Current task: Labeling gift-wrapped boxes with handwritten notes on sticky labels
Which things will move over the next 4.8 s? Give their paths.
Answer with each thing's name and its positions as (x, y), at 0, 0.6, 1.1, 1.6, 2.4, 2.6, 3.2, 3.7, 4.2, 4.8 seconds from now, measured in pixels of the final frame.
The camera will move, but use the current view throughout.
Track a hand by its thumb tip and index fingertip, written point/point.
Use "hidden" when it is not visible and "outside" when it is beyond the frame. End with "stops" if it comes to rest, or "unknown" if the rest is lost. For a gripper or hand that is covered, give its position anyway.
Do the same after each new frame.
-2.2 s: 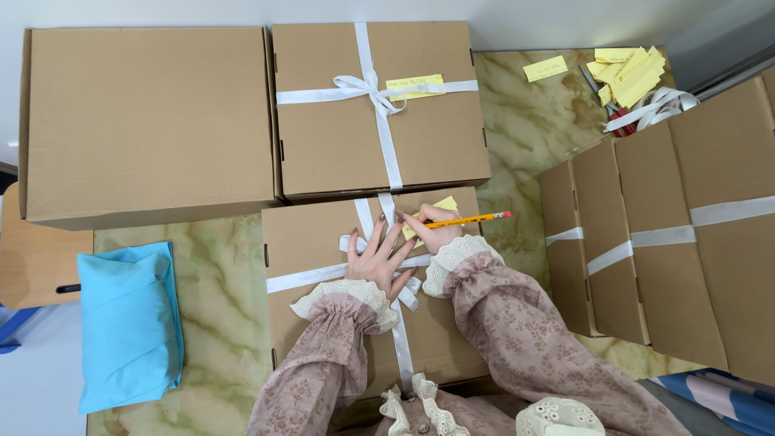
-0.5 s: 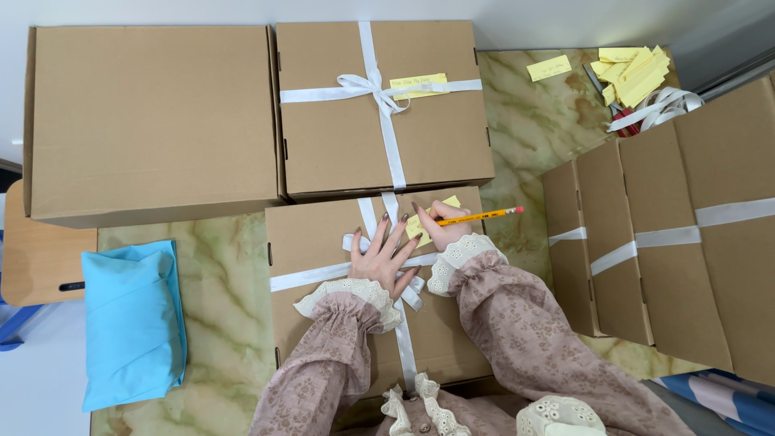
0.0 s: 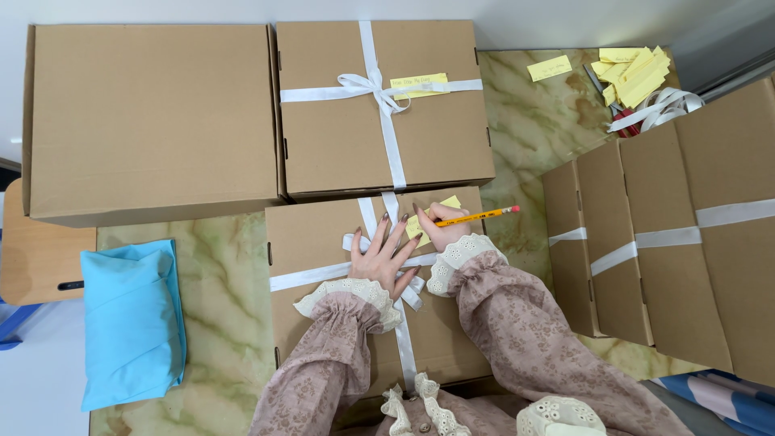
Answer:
right hand: (417, 209)/(431, 229) (421, 207)/(433, 227) (420, 208)/(433, 227) (421, 207)/(433, 228) (424, 204)/(436, 227) (422, 205)/(435, 225) (428, 203)/(439, 226) stops

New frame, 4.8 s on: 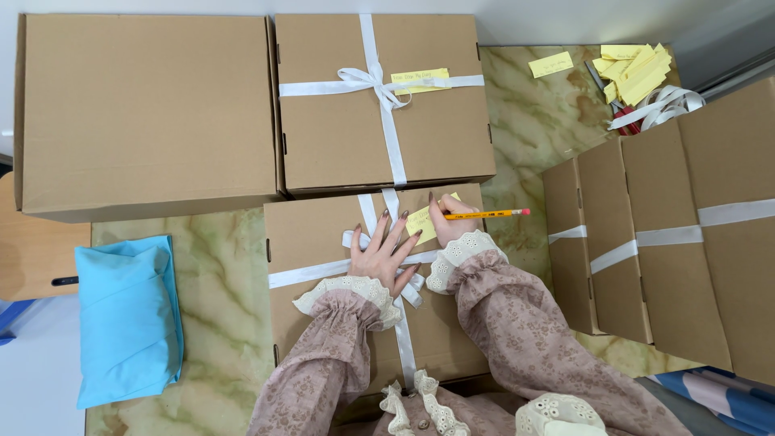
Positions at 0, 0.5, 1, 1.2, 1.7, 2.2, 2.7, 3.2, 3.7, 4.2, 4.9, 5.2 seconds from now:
yellow pencil with eraser: (483, 214) (499, 205) (545, 163) (517, 180) stops
yellow paper label: (429, 219) (430, 220) (437, 218) (437, 218) (437, 218) (436, 220) (437, 227) (435, 246) (435, 250) (447, 261) stops
left hand: (417, 267)/(419, 237) (417, 267)/(419, 237) (417, 266)/(419, 237) (418, 266)/(420, 237) (418, 267)/(420, 237) (417, 268)/(419, 239) (417, 268)/(419, 238) (413, 266)/(414, 238) (414, 266)/(410, 239) (415, 267)/(411, 237) (298, 305)/(242, 276) (301, 327)/(274, 298)
right hand: (433, 200)/(442, 223) (436, 194)/(443, 215) (512, 175)/(514, 194) (505, 198)/(510, 207) (518, 188)/(526, 185) (447, 215)/(446, 198) (448, 222)/(449, 213) (450, 240)/(448, 234) (451, 244)/(445, 231) (457, 229)/(453, 219) (470, 306)/(505, 269) (461, 310)/(486, 280)

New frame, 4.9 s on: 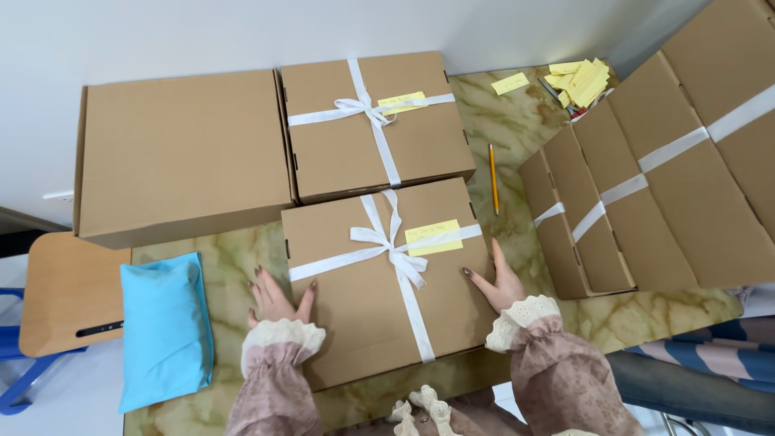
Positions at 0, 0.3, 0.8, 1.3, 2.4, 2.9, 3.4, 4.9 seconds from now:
cardboard box with white ribbon: (390, 276) (392, 271) (398, 295) (431, 303) (371, 85) (367, 90) (368, 112) (368, 112)
left hand: (315, 287)/(265, 266) (319, 308)/(292, 290) (331, 327)/(305, 307) (353, 369)/(314, 325) (305, 111)/(277, 101) (316, 138)/(282, 111) (320, 138)/(283, 113) (554, 306)/(511, 257)
right hand: (467, 270)/(494, 237) (460, 275)/(479, 251) (461, 317)/(484, 292) (523, 342)/(538, 289) (427, 87)/(453, 62) (459, 104)/(473, 92) (461, 112)/(481, 99) (668, 348)/(682, 298)

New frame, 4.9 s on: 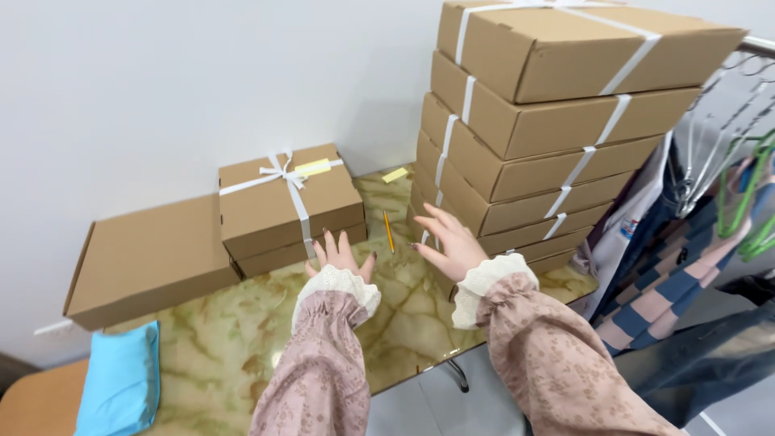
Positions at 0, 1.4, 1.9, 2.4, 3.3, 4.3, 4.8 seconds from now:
cardboard box with white ribbon: (575, 46) (605, 38) (602, 38) (610, 49) (555, 70) (490, 164) (407, 276)
left hand: (372, 256)/(343, 235) (530, 62)/(479, 63) (532, 17)/(493, 28) (534, 17)/(498, 40) (441, 122)/(428, 111) (348, 210)/(327, 185) (262, 377)/(252, 344)
right hand: (417, 248)/(414, 219) (712, 36)/(747, 16) (720, 13)/(698, 34) outside/(715, 23) (729, 60)/(702, 69) unknown

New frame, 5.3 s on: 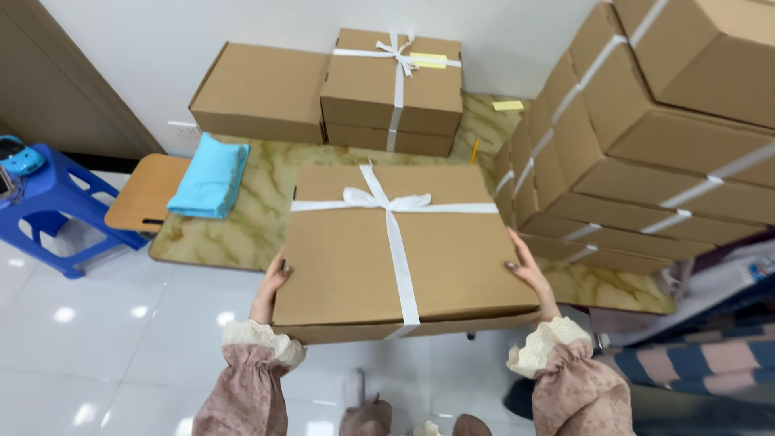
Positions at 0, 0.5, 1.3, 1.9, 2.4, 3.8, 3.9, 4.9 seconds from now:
cardboard box with white ribbon: (400, 248) (374, 216) (374, 201) stops
yellow paper label: hidden hidden hidden hidden hidden (484, 84) (451, 102) (402, 160)
left hand: (287, 269)/(286, 244) (287, 200)/(288, 182) (341, 151)/(321, 135) (401, 85)/(393, 65) (410, 76)/(397, 62) (402, 92)/(397, 81) (398, 103)/(398, 94) (396, 152)/(396, 159)
right hand: (508, 259)/(509, 226) (443, 225)/(451, 202) (455, 172)/(459, 166) (499, 101)/(501, 97) (555, 121)/(572, 118) (489, 93)/(491, 93) (462, 112)/(462, 108) (417, 156)/(414, 139)

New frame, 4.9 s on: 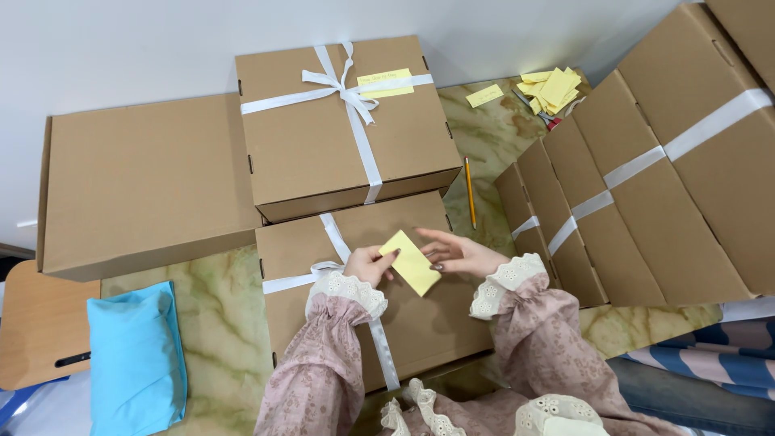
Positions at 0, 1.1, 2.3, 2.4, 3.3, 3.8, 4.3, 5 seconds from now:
yellow pencil with eraser: (470, 194) (471, 196) (515, 204) (524, 225) (457, 277) (456, 274) (447, 281) (444, 278)
yellow paper label: (409, 263) (413, 231) (425, 245) (424, 270) (415, 294) stops
left hand: (398, 255)/(399, 259) (396, 241)/(392, 246) (404, 253)/(403, 253) (404, 275)/(403, 274) (410, 337)/(405, 305) stops
right hand: (437, 268)/(418, 232) (475, 211)/(489, 206) (490, 222)/(495, 218) (486, 231)/(496, 229) (403, 276)/(404, 275) (402, 272)/(406, 287) (397, 279)/(409, 291) (394, 280)/(410, 293)

